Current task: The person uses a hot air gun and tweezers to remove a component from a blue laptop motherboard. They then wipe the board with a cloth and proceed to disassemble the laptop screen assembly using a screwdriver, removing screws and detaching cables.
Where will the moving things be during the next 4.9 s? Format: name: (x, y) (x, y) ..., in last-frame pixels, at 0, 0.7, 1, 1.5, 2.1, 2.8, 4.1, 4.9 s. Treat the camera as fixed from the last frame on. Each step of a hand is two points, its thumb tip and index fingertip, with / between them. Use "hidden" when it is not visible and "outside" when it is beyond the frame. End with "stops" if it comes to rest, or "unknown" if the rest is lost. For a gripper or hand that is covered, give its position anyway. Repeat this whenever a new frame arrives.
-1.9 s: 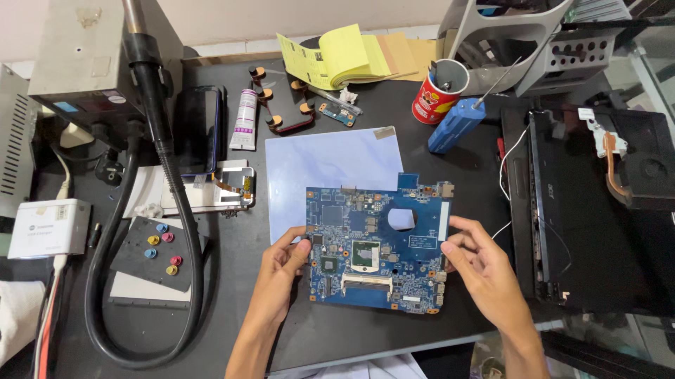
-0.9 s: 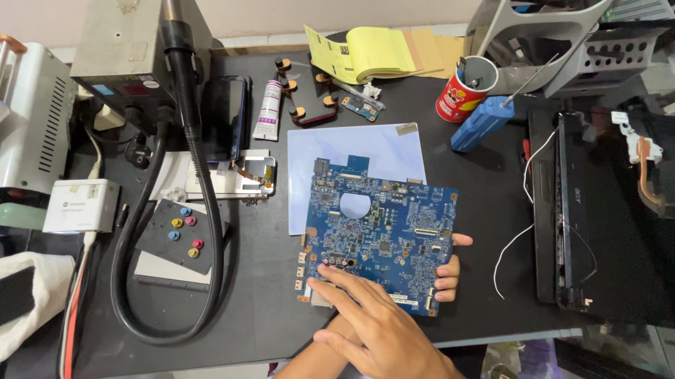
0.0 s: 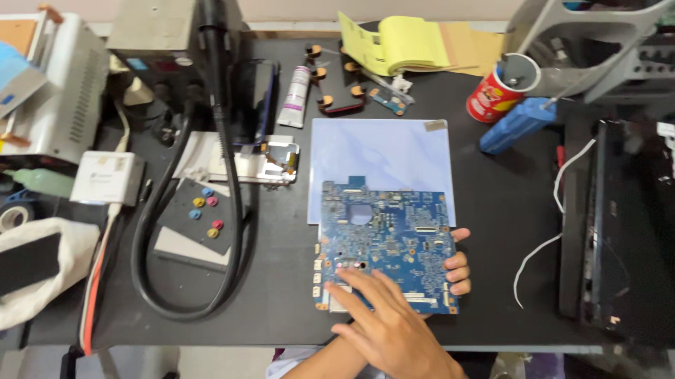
blue laptop motherboard: (386, 248) (392, 243) (397, 230) (385, 228) (382, 226) (377, 219) stops
black hot air gun with hose: (214, 37) (214, 37) (214, 37) (214, 37) (214, 37) (214, 37) (364, 247) (361, 244)
left hand: (412, 235)/(464, 233) (415, 227)/(458, 228) (335, 251)/(366, 248) (290, 237)/(309, 219) (164, 127)/(200, 110) (169, 110)/(214, 97) (335, 269)/(310, 259) (326, 345)/(316, 321)
right hand: (337, 330)/(333, 284) (358, 305)/(341, 277) (369, 292)/(354, 266) (353, 286)/(340, 262) (351, 288)/(339, 263) (354, 281)/(340, 258) (376, 265)/(377, 239) (363, 255)/(369, 220)

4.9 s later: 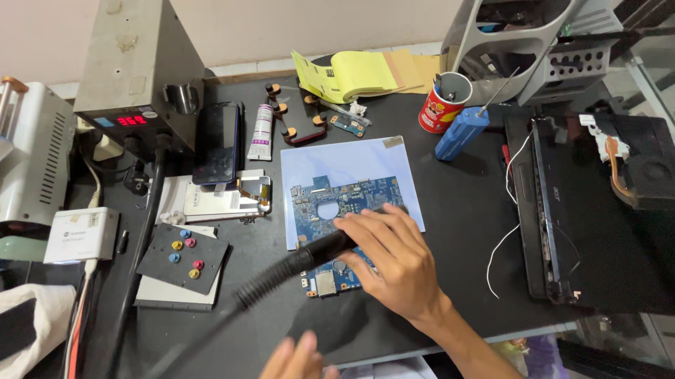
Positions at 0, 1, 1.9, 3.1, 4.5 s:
black hot air gun with hose: (337, 243) (257, 169) (283, 165) (309, 180) (202, 154)
blue rotary tool with metal rod: (461, 133) (471, 126) (392, 90) (401, 95) (401, 95)
metal tweezers: hidden hidden hidden (483, 68) (537, 86)
left hand: (320, 346)/(308, 324) (211, 148)/(223, 144) (289, 121)/(278, 135) (326, 147)/(312, 153) (171, 86)/(179, 119)
right hand: (343, 254)/(343, 221) (444, 126)/(495, 110) (385, 102)/(401, 76) (493, 49)/(488, 56) (552, 30)/(542, 43)

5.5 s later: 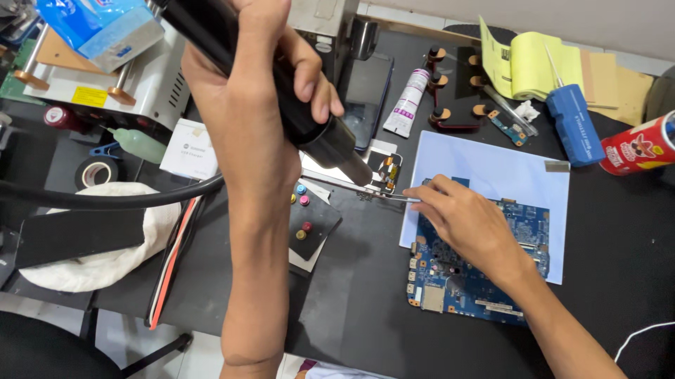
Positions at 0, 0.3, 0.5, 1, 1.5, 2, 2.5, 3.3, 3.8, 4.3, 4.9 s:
black hot air gun with hose: (269, 79) (286, 87) (304, 95) (350, 104) (428, 130) (516, 160) (527, 151) (542, 155) (544, 157) (545, 156) (512, 156)
metal tweezers: (403, 197) (397, 197) (398, 197) (399, 201) (473, 207) (552, 201) (531, 205) (534, 203) (535, 203) (534, 203) (522, 202)
left hand: outside/(284, 60) (302, 7)/(309, 57) (325, 6)/(334, 67) (390, 33)/(371, 87) (487, 85)/(453, 131) (570, 146)/(536, 172) (583, 138)/(548, 166) (598, 145)/(552, 170) (600, 147)/(549, 173) (603, 146)/(551, 172) (571, 143)/(531, 170)
right hand: (413, 210)/(409, 196) (409, 207)/(402, 193) (408, 207)/(403, 194) (410, 209)/(406, 198) (482, 215)/(478, 203) (564, 208)/(562, 198) (543, 215)/(539, 204) (534, 214)/(528, 203) (533, 215)/(525, 202) (533, 216)/(525, 203) (531, 215)/(529, 198)

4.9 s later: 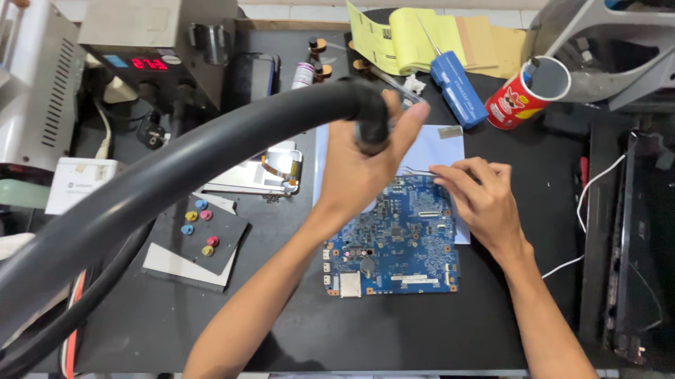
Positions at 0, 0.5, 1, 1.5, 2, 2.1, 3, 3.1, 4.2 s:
black hot air gun with hose: (372, 135) (252, 156) (240, 170) (232, 172) (233, 174) (233, 174) (231, 168) (241, 166) (424, 125)
metal tweezers: (428, 173) (327, 202) (313, 197) (313, 197) (313, 197) (313, 197) (327, 200) (369, 187) (452, 177)
left hand: (421, 111)/(394, 146) (299, 125)/(282, 165) (279, 145)/(271, 180) (270, 140)/(263, 176) (272, 142)/(265, 180) (272, 141)/(265, 179) (268, 136)/(262, 169) (278, 130)/(268, 166) (474, 108)/(440, 140)
right hand: (439, 183)/(433, 168) (347, 213)/(334, 197) (337, 210)/(324, 196) (336, 207)/(322, 191) (337, 206)/(324, 191) (337, 206)/(324, 191) (351, 208)/(340, 196) (389, 198)/(378, 186) (457, 184)/(449, 176)

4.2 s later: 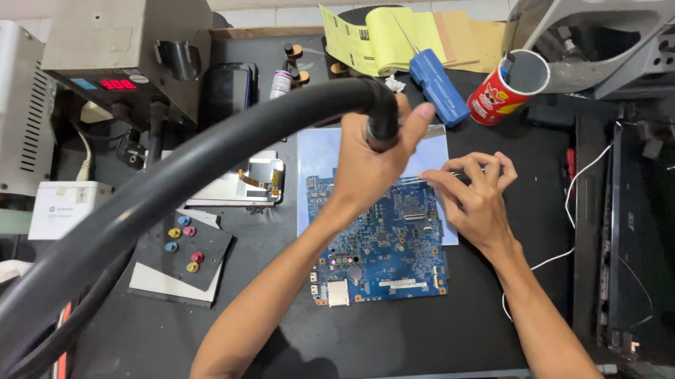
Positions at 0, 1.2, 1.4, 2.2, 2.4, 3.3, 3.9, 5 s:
black hot air gun with hose: (383, 132) (391, 134) (389, 135) (391, 157) (394, 162) (401, 162) (397, 160) (394, 157)
metal tweezers: (427, 178) (427, 180) (435, 175) (475, 173) (480, 178) (492, 179) (467, 188) (451, 204)
left hand: (430, 111)/(400, 145) (435, 116)/(407, 147) (436, 116)/(403, 148) (437, 138)/(398, 170) (441, 140)/(405, 170) (447, 142)/(412, 172) (443, 139)/(409, 170) (441, 136)/(408, 167)
right hand: (433, 185)/(424, 178) (433, 186)/(423, 178) (439, 183)/(433, 169) (476, 175)/(462, 174) (486, 174)/(480, 154) (474, 177)/(467, 171) (447, 195)/(444, 187) (429, 210)/(432, 199)

